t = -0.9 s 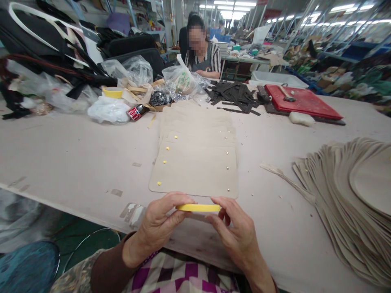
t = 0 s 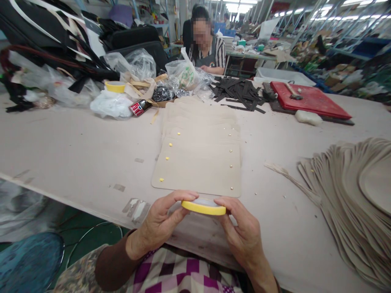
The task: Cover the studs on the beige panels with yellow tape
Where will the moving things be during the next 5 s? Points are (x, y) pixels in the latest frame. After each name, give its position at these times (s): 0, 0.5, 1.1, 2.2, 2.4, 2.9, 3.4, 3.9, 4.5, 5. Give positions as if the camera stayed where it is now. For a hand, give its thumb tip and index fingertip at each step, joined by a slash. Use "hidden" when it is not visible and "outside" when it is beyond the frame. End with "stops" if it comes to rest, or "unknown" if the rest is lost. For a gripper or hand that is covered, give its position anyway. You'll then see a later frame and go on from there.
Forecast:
left hand: (186, 208)/(193, 201) (193, 217)/(197, 203) (190, 213)/(198, 207) (193, 214)/(198, 202) (194, 213)/(201, 206) (187, 206)/(191, 203) (186, 203)/(191, 199) (198, 213)/(202, 203) (188, 206)/(192, 202) (187, 202)/(192, 198)

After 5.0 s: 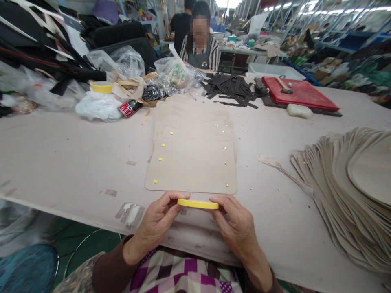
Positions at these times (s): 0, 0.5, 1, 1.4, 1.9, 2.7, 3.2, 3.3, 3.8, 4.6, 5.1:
yellow tape roll: (198, 203) (199, 205) (197, 208) (197, 210) (199, 210) (198, 198) (207, 123) (210, 109) (214, 104) (211, 106) (212, 107)
left hand: (181, 203)/(186, 199) (184, 213)/(189, 199) (190, 220)/(193, 206) (193, 220)/(195, 210) (187, 215)/(191, 212) (183, 201)/(189, 198) (191, 125)/(198, 119) (195, 112)/(202, 107) (204, 108)/(206, 109) (203, 111)/(206, 99) (204, 109)/(208, 105)
right hand: (215, 207)/(209, 202) (216, 206)/(209, 202) (216, 207)/(207, 202) (215, 208)/(206, 202) (215, 211)/(210, 203) (216, 200)/(210, 196) (223, 125)/(218, 120) (224, 112)/(218, 108) (226, 103)/(223, 100) (225, 106)/(221, 105) (225, 106)/(219, 105)

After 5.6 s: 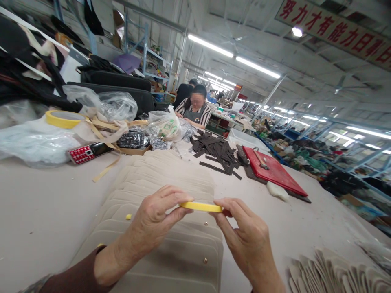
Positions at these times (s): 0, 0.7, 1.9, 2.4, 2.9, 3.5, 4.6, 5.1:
yellow tape roll: (202, 206) (196, 212) (198, 219) (198, 220) (199, 221) (203, 216) (196, 221) (203, 215)
left hand: (188, 206)/(195, 201) (196, 223)/(197, 229) (193, 240)/(200, 247) (194, 239)/(205, 242) (187, 244)/(213, 222) (190, 236)/(201, 228) (190, 231)/(201, 224) (193, 225)/(201, 219)
right hand: (220, 210)/(214, 206) (215, 217)/(209, 210) (217, 215)/(210, 207) (216, 215)/(208, 208) (216, 213)/(210, 207) (219, 211)/(213, 204) (216, 217)/(208, 207) (221, 212)/(213, 203)

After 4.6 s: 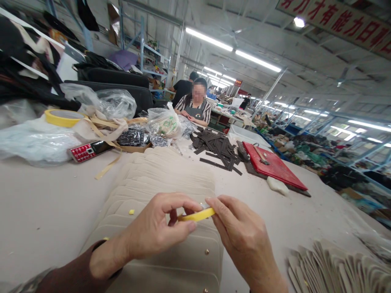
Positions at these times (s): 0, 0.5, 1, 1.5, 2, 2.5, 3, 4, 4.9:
yellow tape roll: (197, 214) (204, 208) (204, 208) (202, 211) (204, 207) stops
left hand: (192, 223)/(202, 217) (194, 218)/(202, 213) (192, 219)/(202, 215) (192, 222)/(203, 217) (191, 214)/(199, 211) stops
right hand: (217, 210)/(209, 201) (221, 205)/(214, 197) (223, 206)/(214, 197) (220, 207)/(211, 199) (221, 203)/(214, 192) (225, 202)/(215, 192) (223, 204)/(213, 194) (224, 201)/(214, 190) (225, 203)/(214, 191)

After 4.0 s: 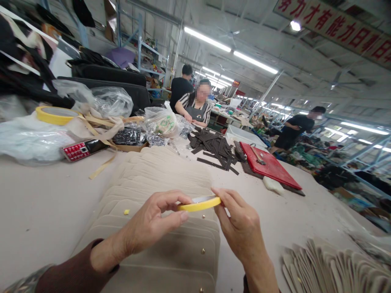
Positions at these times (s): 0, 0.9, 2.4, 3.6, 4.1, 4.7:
left hand: (187, 214)/(192, 212) (187, 215)/(195, 212) (194, 227)/(206, 212) (194, 226)/(194, 225) (195, 224)/(194, 225) (193, 215)/(195, 218)
right hand: (220, 200)/(211, 189) (221, 202)/(210, 190) (211, 201)/(204, 190) (215, 200)/(208, 188) (215, 202)/(206, 189) (212, 199)/(208, 186)

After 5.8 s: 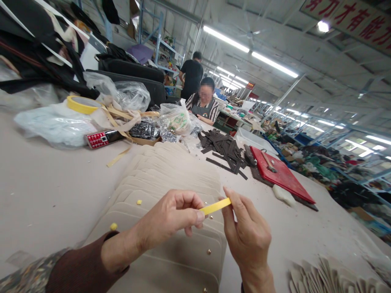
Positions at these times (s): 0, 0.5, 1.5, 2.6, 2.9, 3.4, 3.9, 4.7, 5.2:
yellow tape roll: (212, 208) (211, 209) (210, 210) (206, 203) (206, 203) (205, 201) (204, 200) (192, 190) (184, 186)
left hand: (206, 219)/(203, 220) (206, 218)/(200, 222) (208, 220)/(209, 221) (196, 220)/(207, 214) (195, 221)/(205, 213) (195, 218)/(204, 212) (204, 215)/(209, 216) (200, 208)/(203, 208) (194, 199)/(196, 201)
right hand: (228, 201)/(224, 188) (226, 203)/(223, 192) (225, 202)/(220, 190) (220, 205)/(213, 196) (217, 206)/(211, 197) (217, 206)/(210, 197) (225, 199)/(220, 188) (212, 207)/(207, 203) (221, 206)/(216, 207)

